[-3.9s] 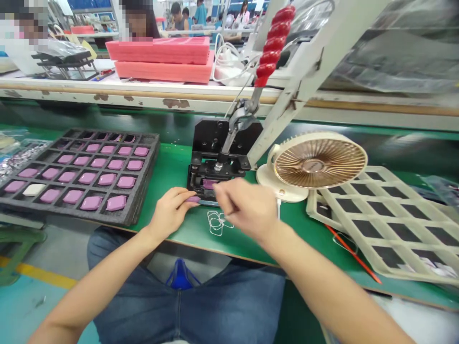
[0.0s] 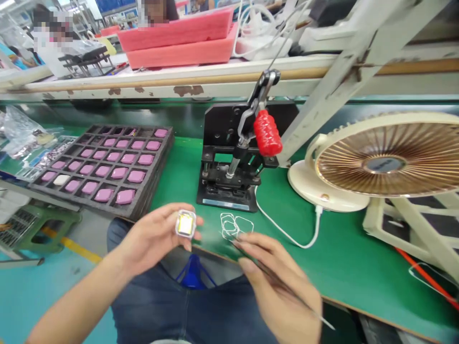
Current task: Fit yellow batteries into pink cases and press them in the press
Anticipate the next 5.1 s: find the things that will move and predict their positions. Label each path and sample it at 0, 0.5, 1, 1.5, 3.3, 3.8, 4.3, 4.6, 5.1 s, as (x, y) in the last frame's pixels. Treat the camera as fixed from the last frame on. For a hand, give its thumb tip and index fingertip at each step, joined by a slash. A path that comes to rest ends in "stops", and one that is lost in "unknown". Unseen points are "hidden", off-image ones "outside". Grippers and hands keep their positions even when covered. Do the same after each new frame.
black tweezers: (276, 280) (244, 284) (241, 301) (277, 273) outside outside outside (277, 269) (239, 246)
pink case with yellow battery: (186, 224) (200, 248) (198, 244) (191, 229) hidden hidden (220, 262) (219, 245) (212, 243)
small silver component: hidden hidden hidden hidden hidden hidden outside (254, 265) (222, 244)
left hand: (179, 215)/(190, 206) (210, 246)/(213, 234) (205, 245)/(209, 229) (194, 223)/(198, 215) unknown
right hand: (243, 258)/(241, 248) (216, 261)/(208, 255) (214, 266)/(204, 260) (247, 247)/(246, 239) outside outside outside (262, 262)/(254, 249) (227, 243)/(219, 243)

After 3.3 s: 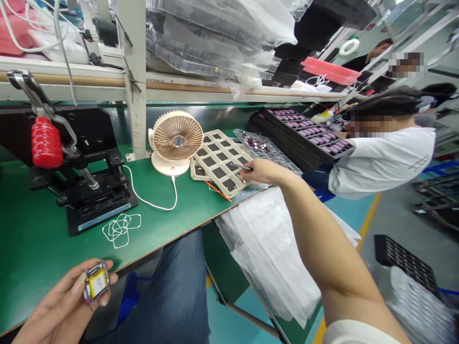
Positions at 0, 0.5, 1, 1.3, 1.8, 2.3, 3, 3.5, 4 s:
black tweezers: (246, 169) (249, 165) (229, 172) (146, 241) (113, 248) (124, 235) (122, 264) (102, 284) (110, 270)
pink case with yellow battery: hidden hidden (108, 276) (97, 262) (86, 269) (92, 272) (83, 270) (83, 272) (91, 277)
small silver component: hidden hidden (219, 178) (132, 252) (97, 259) (108, 251) (94, 274) hidden hidden
right hand: (240, 177)/(243, 177) (243, 170)/(247, 173) (217, 176)/(222, 178) (137, 244)/(128, 240) (103, 254)/(93, 261) (108, 242)/(110, 242) (102, 270)/(100, 271) (98, 277)/(91, 282) (98, 289)/(93, 262)

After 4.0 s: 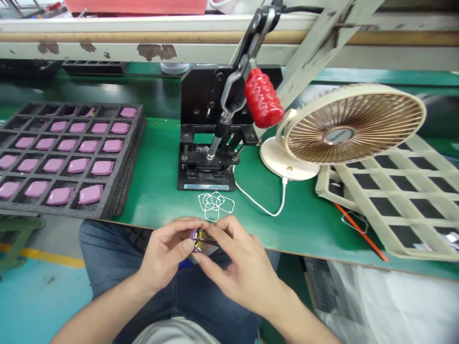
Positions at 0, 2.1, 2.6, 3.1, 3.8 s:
black tweezers: (209, 243) hidden hidden hidden (262, 268)
pink case with yellow battery: (197, 239) hidden hidden (286, 313) (217, 279)
right hand: (198, 251)/(197, 225) outside unknown

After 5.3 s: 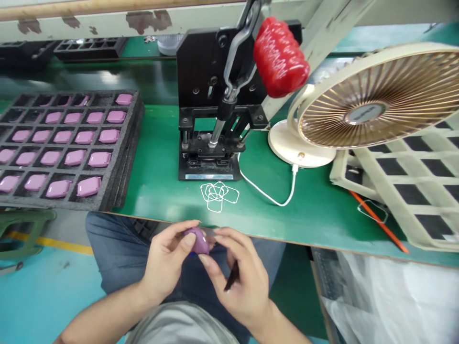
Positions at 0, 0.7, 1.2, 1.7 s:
press lever with red handle: (280, 57) (280, 57) (255, 90) hidden
black tweezers: (232, 275) (243, 237) (265, 127) hidden
pink case with yellow battery: (198, 240) (210, 242) (211, 179) (198, 171)
pink case cover: (199, 241) (212, 244) (211, 179) (198, 171)
left hand: (195, 239)/(195, 223) (205, 249)/(222, 236) (213, 180)/(214, 174) (200, 174)/(203, 167)
right hand: (207, 253)/(209, 238) (217, 231)/(222, 255) (241, 85)/(220, 60) unknown

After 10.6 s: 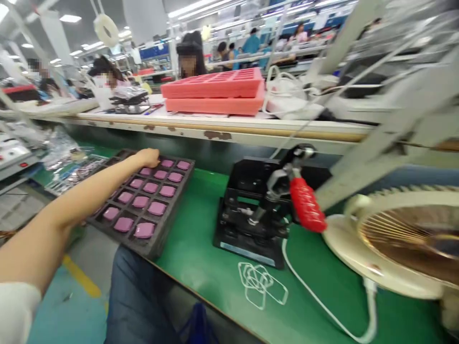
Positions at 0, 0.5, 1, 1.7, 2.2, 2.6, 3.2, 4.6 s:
black tweezers: hidden hidden hidden (253, 298) (255, 308) (268, 309) (329, 342) outside
pink case with yellow battery: hidden hidden (188, 236) (220, 271) (220, 275) (231, 281) (226, 287) (226, 298)
left hand: (165, 162)/(163, 156) (162, 155)/(160, 154) (189, 234)/(192, 217) (226, 276)/(226, 253) (227, 276)/(225, 255) (231, 282)/(233, 256) (235, 289)/(233, 266) (235, 306)/(234, 282)

